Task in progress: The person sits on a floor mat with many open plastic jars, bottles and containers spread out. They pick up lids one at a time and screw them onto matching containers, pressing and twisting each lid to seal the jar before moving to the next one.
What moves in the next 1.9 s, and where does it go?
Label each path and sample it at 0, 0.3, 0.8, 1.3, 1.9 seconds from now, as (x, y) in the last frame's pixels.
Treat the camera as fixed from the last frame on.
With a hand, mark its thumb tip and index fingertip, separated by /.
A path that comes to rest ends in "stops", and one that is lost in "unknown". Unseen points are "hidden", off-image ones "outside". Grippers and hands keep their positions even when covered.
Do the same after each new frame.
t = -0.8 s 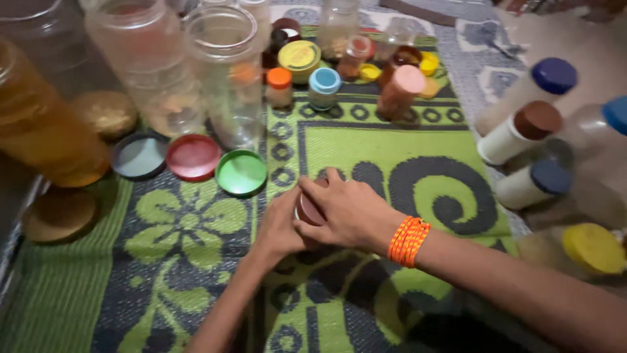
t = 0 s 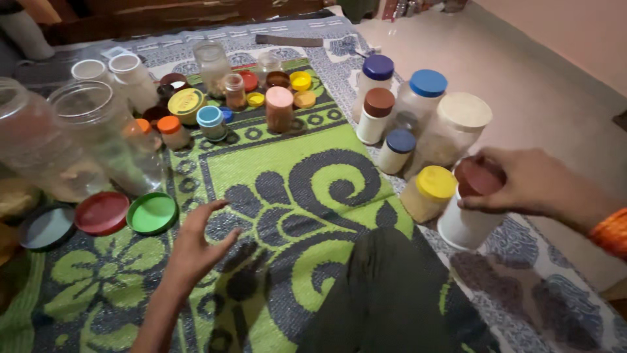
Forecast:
white jar with reddish-brown lid: (470, 205) (483, 218) (470, 223) hidden hidden
green plastic lid: (153, 214) (153, 214) (153, 214) (153, 214) (168, 165)
left hand: (238, 230)/(225, 201) (219, 228)/(213, 205) (144, 230)/(122, 209) (101, 229)/(78, 217) (75, 229)/(84, 228)
right hand: (461, 204)/(470, 164) (481, 213)/(509, 195) (425, 177)/(446, 157) (163, 228)/(156, 205) (126, 171)/(135, 152)

